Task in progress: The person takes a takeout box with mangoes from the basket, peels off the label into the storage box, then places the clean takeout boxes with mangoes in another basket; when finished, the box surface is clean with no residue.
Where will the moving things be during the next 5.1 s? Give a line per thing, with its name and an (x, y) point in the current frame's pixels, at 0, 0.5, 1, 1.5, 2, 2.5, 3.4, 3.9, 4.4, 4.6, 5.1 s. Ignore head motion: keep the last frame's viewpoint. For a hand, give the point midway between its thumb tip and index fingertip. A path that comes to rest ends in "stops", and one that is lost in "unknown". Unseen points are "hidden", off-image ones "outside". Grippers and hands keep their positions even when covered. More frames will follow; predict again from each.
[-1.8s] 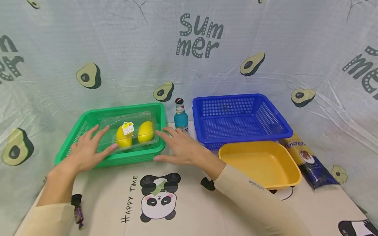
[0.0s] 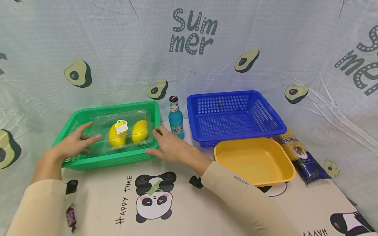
clear plastic takeout box with mangoes: (120, 130) (116, 128) (107, 124) (102, 124) (112, 132) (128, 144) (166, 160) (174, 169) (178, 179) (178, 179) (181, 183)
white and yellow sticker label: (121, 127) (120, 123) (110, 118) (105, 118) (115, 127) (131, 139) (171, 151) (176, 165) (181, 172) (181, 173) (183, 177)
left hand: (93, 128) (89, 121) (74, 117) (62, 117) (71, 125) (88, 136) (125, 153) (134, 164) (142, 174) (143, 176) (147, 182)
right hand: (147, 140) (148, 140) (148, 140) (151, 141) (165, 141) (180, 146) (200, 159) (208, 164) (211, 172) (210, 174) (211, 177)

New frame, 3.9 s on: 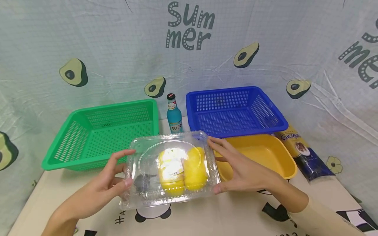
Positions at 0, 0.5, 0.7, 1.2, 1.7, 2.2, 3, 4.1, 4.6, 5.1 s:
clear plastic takeout box with mangoes: (171, 170) (176, 180) (175, 180) (179, 184) stops
white and yellow sticker label: (173, 165) (178, 172) (178, 174) (181, 177) (181, 176) (181, 176) (181, 176) (179, 175) (178, 173) (178, 170)
left hand: (130, 165) (139, 175) (140, 177) (145, 183) (149, 185) (150, 189) stops
right hand: (207, 163) (210, 172) (209, 173) (210, 177) (210, 175) (207, 171) (186, 178) (184, 180) (182, 178) (183, 170)

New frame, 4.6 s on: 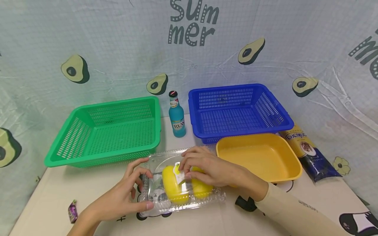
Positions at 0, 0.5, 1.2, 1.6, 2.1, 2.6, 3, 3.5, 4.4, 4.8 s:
white and yellow sticker label: (180, 172) (180, 169) (206, 150) (233, 151) (246, 155) (247, 160) (242, 160) stops
right hand: (184, 177) (185, 169) (214, 154) (238, 150) (249, 152) (248, 155) (248, 151) (243, 150) (264, 125) (283, 119)

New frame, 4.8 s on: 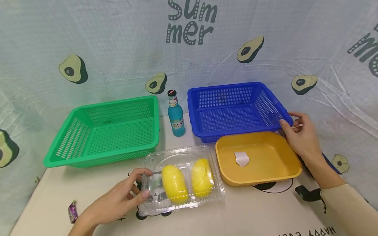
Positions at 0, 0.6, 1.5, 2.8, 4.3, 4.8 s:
clear plastic takeout box with mangoes: (181, 180) (179, 181) (190, 176) (226, 122) (229, 113) (232, 114)
left hand: (148, 183) (146, 181) (147, 173) (191, 121) (211, 106) (211, 111)

